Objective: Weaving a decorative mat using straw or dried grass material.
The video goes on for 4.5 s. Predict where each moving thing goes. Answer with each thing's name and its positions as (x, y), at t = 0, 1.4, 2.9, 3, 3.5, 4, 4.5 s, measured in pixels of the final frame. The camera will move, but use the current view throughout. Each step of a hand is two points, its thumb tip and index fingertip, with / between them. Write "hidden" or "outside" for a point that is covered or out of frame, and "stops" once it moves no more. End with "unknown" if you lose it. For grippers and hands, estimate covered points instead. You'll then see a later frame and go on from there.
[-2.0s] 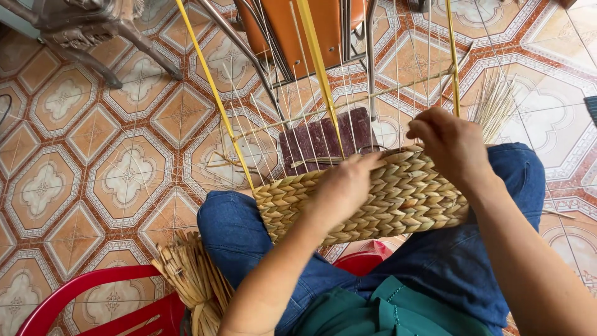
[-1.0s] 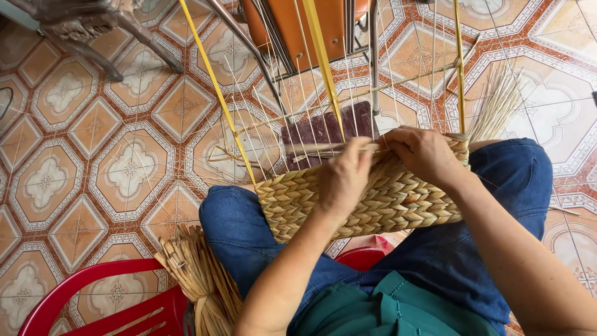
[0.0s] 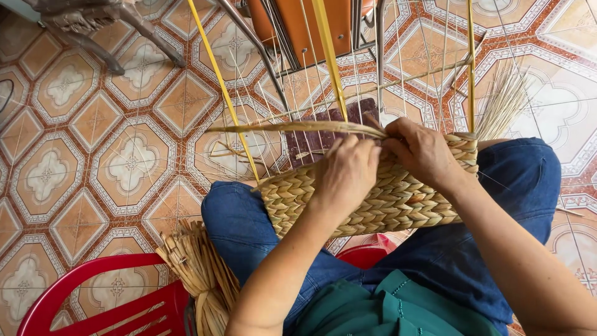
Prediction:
dried straw strand: (298, 127) (281, 162) (335, 160) (339, 160) (317, 164) (338, 70) (347, 65)
left hand: (377, 148)/(369, 147) (376, 181)/(368, 146) (330, 164)/(323, 167) (343, 165)/(331, 144) (319, 170)/(315, 167) (345, 172)/(342, 163) (349, 129)/(340, 108)
right hand: (388, 144)/(389, 136) (383, 139)/(388, 134) (369, 145)/(374, 141) (369, 143)/(376, 139) (356, 163)/(354, 152) (368, 144)/(372, 130) (359, 144)/(365, 148)

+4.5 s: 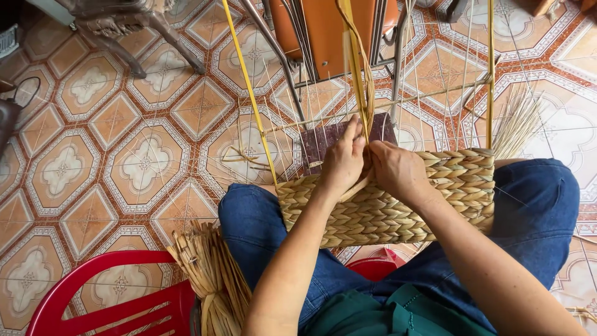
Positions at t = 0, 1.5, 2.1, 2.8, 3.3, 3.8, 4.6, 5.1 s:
woven straw mat on wire frame: (387, 198) (375, 192) stops
dried straw strand: (364, 75) (305, 176) (259, 185) (306, 168) (334, 115) (311, 168) (291, 151) (302, 145)
left hand: (361, 136)/(353, 115) (301, 190)/(305, 182) (351, 154)/(348, 151) (308, 176)/(305, 165) (338, 150)/(337, 143) (306, 172)/(294, 152) (317, 171)/(305, 164) (321, 169)/(320, 168)
right hand: (371, 151)/(376, 155) (356, 177)/(348, 150) (362, 153)/(360, 146) (331, 172)/(330, 159) (350, 153)/(349, 147) (334, 161)/(333, 155) (323, 164)/(324, 158) (328, 154)/(327, 151)

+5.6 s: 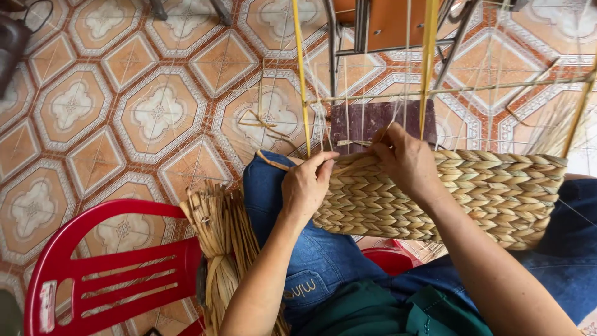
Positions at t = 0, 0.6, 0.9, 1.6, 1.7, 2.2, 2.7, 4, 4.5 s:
woven straw mat on wire frame: (435, 196) (428, 199) (442, 203) (433, 198) (442, 200) (407, 192) (409, 183) (433, 193) (434, 193)
dried straw strand: (294, 168) (285, 169) (341, 172) (343, 171) (347, 173) (328, 182) (328, 182) hidden hidden
left hand: (330, 160)/(330, 154) (291, 179)/(295, 168) (319, 172)/(316, 159) (312, 175)/(308, 161) (315, 180)/(306, 160) (220, 184)/(215, 174) (235, 208)/(232, 206) (372, 163)/(376, 149) (376, 164)/(374, 154)
right hand: (375, 144)/(378, 140) (547, 181)/(537, 173) (571, 181)/(584, 158) (551, 166)/(562, 147) (572, 167)/outside (467, 153)/(457, 142) (443, 151)/(434, 152) (395, 163)/(402, 160) (396, 175)/(400, 172)

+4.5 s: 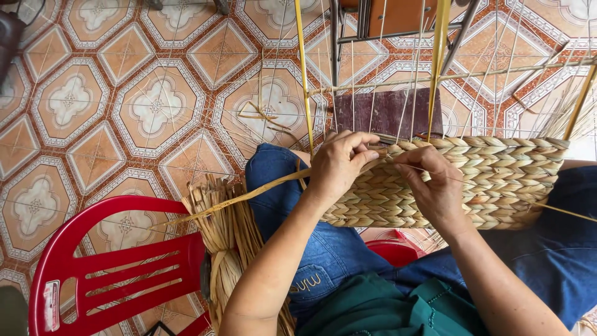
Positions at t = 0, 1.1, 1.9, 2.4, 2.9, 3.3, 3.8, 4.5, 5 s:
long dried straw strand: (266, 188) (273, 186) (261, 238) (266, 219) (249, 100) (348, 66) (255, 153) (244, 167) (247, 219)
left hand: (377, 155)/(375, 145) (294, 151)/(291, 147) (362, 149)/(361, 136) (355, 170)/(344, 149) (355, 145)/(349, 138) (367, 146)/(364, 143) (344, 158)/(334, 145) (324, 154)/(314, 144) (353, 155)/(351, 153)
right hand: (397, 166)/(402, 162) (362, 152)/(363, 141) (367, 137)/(375, 138) (370, 137)/(375, 127) (355, 145)/(360, 135) (369, 136)/(372, 130) (357, 137)/(362, 134) (343, 146)/(343, 137) (347, 141)/(347, 134)

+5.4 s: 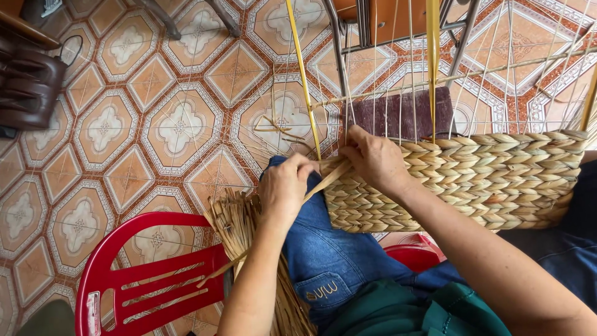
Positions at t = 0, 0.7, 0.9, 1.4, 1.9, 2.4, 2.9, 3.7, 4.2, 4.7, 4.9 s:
long dried straw strand: (285, 213) (242, 157) (224, 94) (231, 106) (247, 179) (244, 183) (255, 174) (259, 207) (317, 169) (345, 91) (352, 70)
left hand: (314, 165)/(312, 166) (322, 167)/(318, 157) (325, 152)/(323, 148) (336, 161)/(337, 153) (322, 181)/(309, 168) (300, 162)/(291, 153) (315, 142)/(325, 132) (320, 196)/(319, 195) (333, 173)/(318, 155) (326, 158)/(323, 143) (325, 159)/(322, 143)
right hand: (344, 149)/(350, 144) (329, 164)/(331, 155) (336, 151)/(341, 147) (336, 150)/(337, 148) (337, 137)/(341, 135) (324, 154)/(325, 145) (324, 145)/(327, 146) (304, 153)/(313, 148) (308, 152)/(315, 150) (335, 149)/(335, 131) (330, 152)/(338, 124)

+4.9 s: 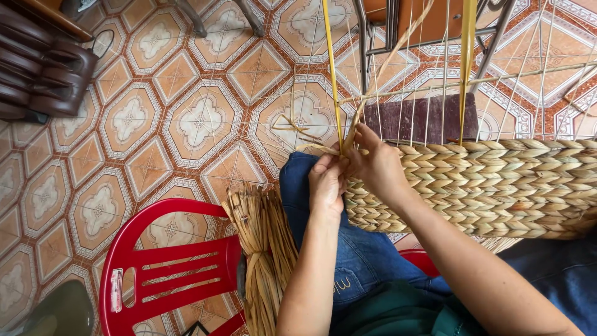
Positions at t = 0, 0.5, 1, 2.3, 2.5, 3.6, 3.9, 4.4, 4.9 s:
long dried straw strand: (382, 70) (360, 138) (376, 242) (416, 216) (416, 216) (416, 216) (416, 216) (416, 216) (413, 221)
flat dried straw strand: hidden hidden hidden hidden hidden hidden (274, 252) (320, 194) hidden
left hand: (344, 158)/(342, 143) (332, 161)/(335, 158) (342, 156)/(348, 149) (289, 142)/(291, 131) (254, 174)/(253, 167) (277, 217)/(273, 215) (269, 206)/(268, 204) (344, 174)/(345, 166) (342, 154)/(338, 145)
right hand: (350, 151)/(360, 124) (367, 178)/(363, 177) (377, 246)/(371, 242) (383, 148)/(388, 145) (387, 148)/(389, 145) (386, 145)/(386, 140) (388, 147)/(388, 142) (380, 167)/(376, 150) (522, 138)/(521, 133)

